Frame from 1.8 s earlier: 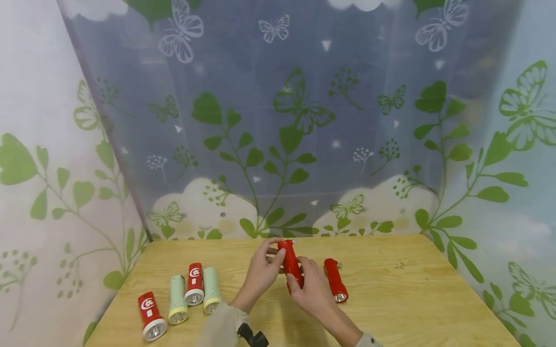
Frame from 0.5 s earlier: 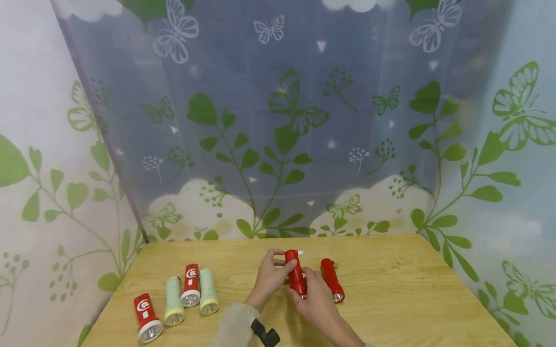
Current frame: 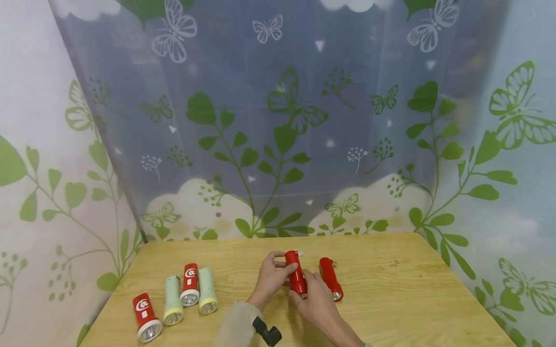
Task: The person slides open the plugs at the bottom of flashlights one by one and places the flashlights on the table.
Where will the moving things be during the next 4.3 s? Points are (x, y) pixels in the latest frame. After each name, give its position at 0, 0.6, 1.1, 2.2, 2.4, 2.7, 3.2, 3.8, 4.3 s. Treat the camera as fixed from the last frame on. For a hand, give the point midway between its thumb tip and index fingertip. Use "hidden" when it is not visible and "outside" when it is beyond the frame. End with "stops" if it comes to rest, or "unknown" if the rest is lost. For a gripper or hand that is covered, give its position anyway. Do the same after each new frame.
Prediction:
left hand: (290, 254) (292, 254) (294, 254) (297, 258) (297, 258) (297, 260) (297, 262) (299, 264) (301, 265)

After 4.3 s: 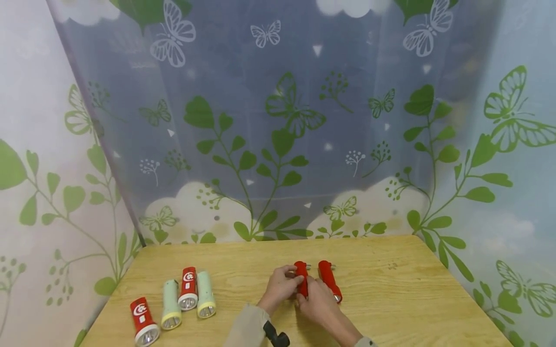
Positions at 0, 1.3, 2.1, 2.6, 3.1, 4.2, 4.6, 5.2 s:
pale green flashlight: (205, 293) (205, 293) (205, 293) (205, 293) (205, 293) (204, 291) (212, 290) (230, 282)
left hand: (300, 268) (256, 258) (200, 263) (184, 272) (181, 278) (183, 279) (188, 277) (204, 268)
right hand: (301, 283) (286, 262) (237, 273) (222, 275) (216, 280) (208, 286) (215, 286) (233, 274)

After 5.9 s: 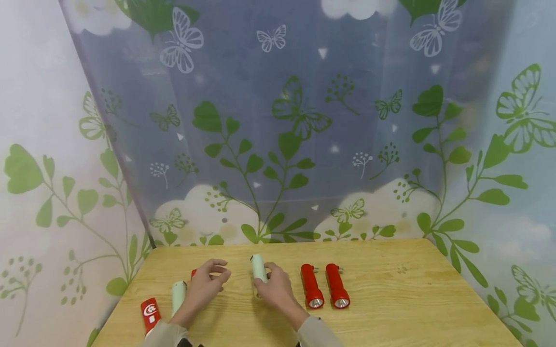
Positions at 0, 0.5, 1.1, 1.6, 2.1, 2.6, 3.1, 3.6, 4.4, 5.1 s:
left hand: (232, 262) (247, 259) (252, 250) (258, 251) (262, 253) (263, 253) stops

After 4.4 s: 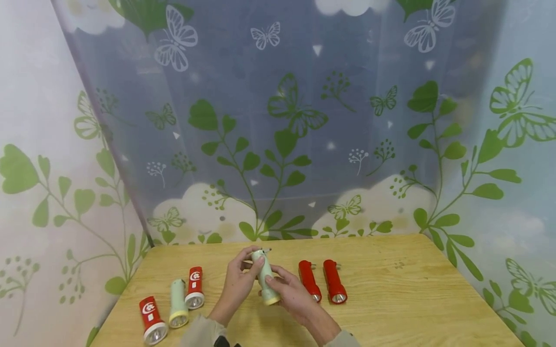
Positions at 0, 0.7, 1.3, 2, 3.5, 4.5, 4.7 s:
pale green flashlight: (264, 276) (265, 273) (269, 271) (273, 272) (278, 274) stops
left hand: (264, 250) (263, 248) (264, 248) (269, 249) (276, 256) stops
right hand: (267, 266) (268, 265) (270, 272) (275, 277) (279, 279) stops

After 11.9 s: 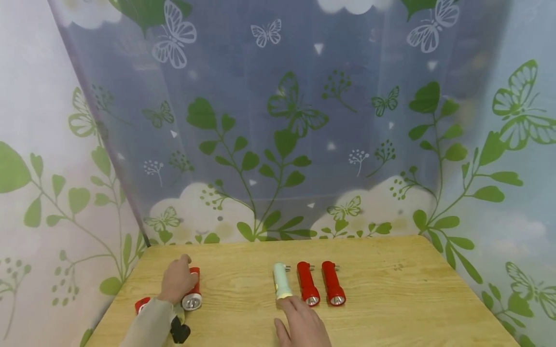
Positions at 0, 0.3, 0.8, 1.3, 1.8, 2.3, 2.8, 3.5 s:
red and white flashlight: (194, 288) (196, 287) (200, 287) (202, 288) (206, 281) (213, 275) (219, 275) (233, 277)
left hand: (197, 264) (200, 269) (204, 270) (208, 269) (212, 260) (219, 254) (224, 255) (237, 256)
right hand: (275, 307) (276, 307) (275, 301) (275, 295) (279, 286) (285, 271) (285, 261) (277, 250)

